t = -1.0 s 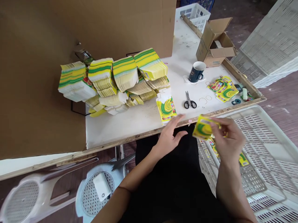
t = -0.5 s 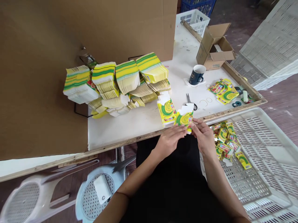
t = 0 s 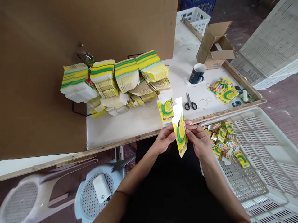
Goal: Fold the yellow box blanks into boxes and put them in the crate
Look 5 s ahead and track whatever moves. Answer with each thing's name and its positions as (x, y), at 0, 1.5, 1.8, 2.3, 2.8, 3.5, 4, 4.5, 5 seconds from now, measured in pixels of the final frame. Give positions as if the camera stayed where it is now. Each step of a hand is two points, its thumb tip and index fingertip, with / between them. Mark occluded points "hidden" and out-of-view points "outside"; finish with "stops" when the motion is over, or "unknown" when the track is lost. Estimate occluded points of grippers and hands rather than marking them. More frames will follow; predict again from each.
yellow printed box: (180, 129) (185, 138) (184, 134) (184, 135) (188, 135) hidden hidden hidden hidden
yellow printed box: (166, 108) (166, 108) (166, 108) (166, 108) (166, 108) (174, 112) (176, 123) (179, 122) (181, 127)
left hand: (175, 133)/(186, 124) (185, 138)/(181, 120) (183, 134)/(182, 123) (185, 135)/(184, 122) (188, 136)/(186, 126) (176, 127)/(182, 123) (173, 130)/(182, 124) (179, 126)/(170, 115) (181, 134)/(179, 122)
right hand: (185, 130)/(185, 128) (190, 130)/(187, 132) (201, 124)/(192, 119) (187, 129)/(187, 122) (191, 128)/(191, 124) (186, 121)/(187, 118) (183, 128)/(183, 125) (182, 128)/(184, 128) (185, 131)/(186, 118)

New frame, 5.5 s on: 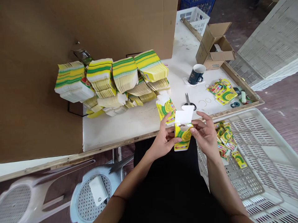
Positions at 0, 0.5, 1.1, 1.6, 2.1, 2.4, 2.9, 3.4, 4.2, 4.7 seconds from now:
yellow printed box: (183, 133) (183, 134) (181, 134) (182, 139) (199, 146) (211, 151) (233, 160) stops
yellow printed box: (165, 108) (165, 108) (165, 108) (165, 108) (168, 110) (183, 117) (172, 128) (173, 128) (177, 127) (182, 135)
left hand: (184, 139)/(173, 115) (183, 137)/(183, 122) (184, 135)/(180, 120) (184, 137)/(185, 127) (172, 125)/(174, 118) (177, 138)/(183, 130) (169, 133)/(178, 125) (174, 131)/(178, 126) (177, 135)/(170, 117) (182, 140)/(177, 124)
right hand: (190, 127)/(194, 113) (184, 131)/(183, 122) (184, 130)/(184, 120) (187, 132)/(187, 130) unknown

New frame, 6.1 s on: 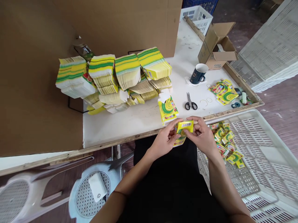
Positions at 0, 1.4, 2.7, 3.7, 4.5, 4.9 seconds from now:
yellow printed box: (168, 107) (185, 117) (180, 125) (183, 135) (184, 135) (217, 121)
left hand: (182, 134)/(183, 120) (182, 137)/(188, 133) (181, 131)/(170, 116) (183, 140)/(181, 120) (187, 138)/(183, 123) (178, 126)/(174, 110)
right hand: (184, 130)/(185, 120) (190, 123)/(193, 119) (183, 128)/(188, 121) unknown

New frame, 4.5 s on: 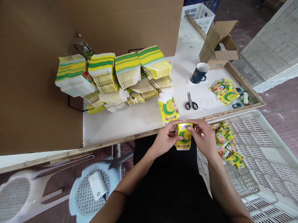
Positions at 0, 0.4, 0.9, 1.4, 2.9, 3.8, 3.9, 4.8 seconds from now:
yellow printed box: (184, 136) (219, 122) hidden hidden hidden hidden hidden hidden
yellow printed box: (169, 108) (169, 108) (187, 118) (178, 125) (185, 135) (185, 137) (187, 138) (215, 131)
yellow printed box: hidden hidden (168, 108) (168, 108) (168, 108) (168, 108) (168, 108) (186, 115)
left hand: (187, 138)/(183, 123) (178, 126)/(174, 110) (183, 137)/(183, 122) (175, 131)/(183, 122) (186, 142)/(179, 121) (187, 139)/(184, 124) (189, 140)/(186, 125) (182, 139)/(189, 126)
right hand: (187, 127)/(186, 122) (207, 125)/(215, 120) (191, 121)/(194, 118) (183, 126)/(184, 124) (191, 130)/(187, 130) (188, 128)/(185, 121) (190, 128)/(186, 122) (189, 123)/(195, 120)

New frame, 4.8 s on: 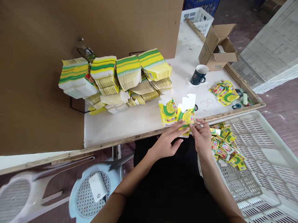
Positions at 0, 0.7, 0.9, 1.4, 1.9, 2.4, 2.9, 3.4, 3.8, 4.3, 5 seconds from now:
yellow printed box: (186, 116) (177, 127) (177, 124) (183, 131) (186, 136) (185, 134) (185, 136) (190, 139) hidden hidden hidden
yellow printed box: (168, 110) (168, 110) (168, 110) (168, 110) (168, 110) (168, 110) (168, 110) (168, 110) (170, 110) (183, 125) (178, 127)
left hand: (182, 139)/(189, 127) (178, 134)/(182, 126) (178, 128)/(177, 123) (180, 134)/(179, 121) (186, 142)/(180, 121) (183, 137)/(186, 126) (186, 137)/(182, 125) (191, 139)/(189, 127) (175, 123)/(175, 114) (177, 131)/(178, 116) (178, 129)/(182, 123)
right hand: (189, 124)/(195, 121) (181, 133)/(182, 127) (181, 131)/(183, 132) (186, 132)/(186, 125) (191, 130)/(187, 129) (188, 131)/(188, 123) (186, 131)/(187, 122) (196, 128)/(196, 127) (211, 124)/(209, 126) (189, 127)/(190, 126) (183, 132)/(183, 127)

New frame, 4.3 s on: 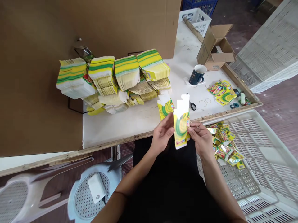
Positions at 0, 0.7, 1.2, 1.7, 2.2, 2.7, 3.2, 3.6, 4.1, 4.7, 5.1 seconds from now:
yellow printed box: (181, 124) (177, 127) (181, 123) (184, 136) (185, 135) (186, 135) (185, 137) (211, 129) hidden hidden hidden
yellow printed box: (165, 108) (165, 108) (165, 108) (165, 108) (165, 108) (165, 108) (165, 108) (165, 108) (185, 119) (176, 128) (179, 123)
left hand: (176, 131)/(177, 116) (177, 129)/(181, 123) (180, 129)/(171, 117) (182, 139)/(180, 128) (185, 139)/(179, 118) (185, 138)/(186, 125) (186, 137)/(183, 123) (185, 132)/(184, 116) (183, 139)/(189, 135) (177, 135)/(182, 128) (180, 130)/(173, 120)
right hand: (188, 127)/(189, 125) (182, 132)/(182, 127) (185, 127)/(187, 126) (189, 131)/(186, 129) (193, 129)/(194, 118) (188, 132)/(188, 124) (188, 128)/(187, 122) (214, 126)/(215, 123) (189, 125)/(191, 120) (182, 132)/(181, 129) (182, 130)/(184, 131)

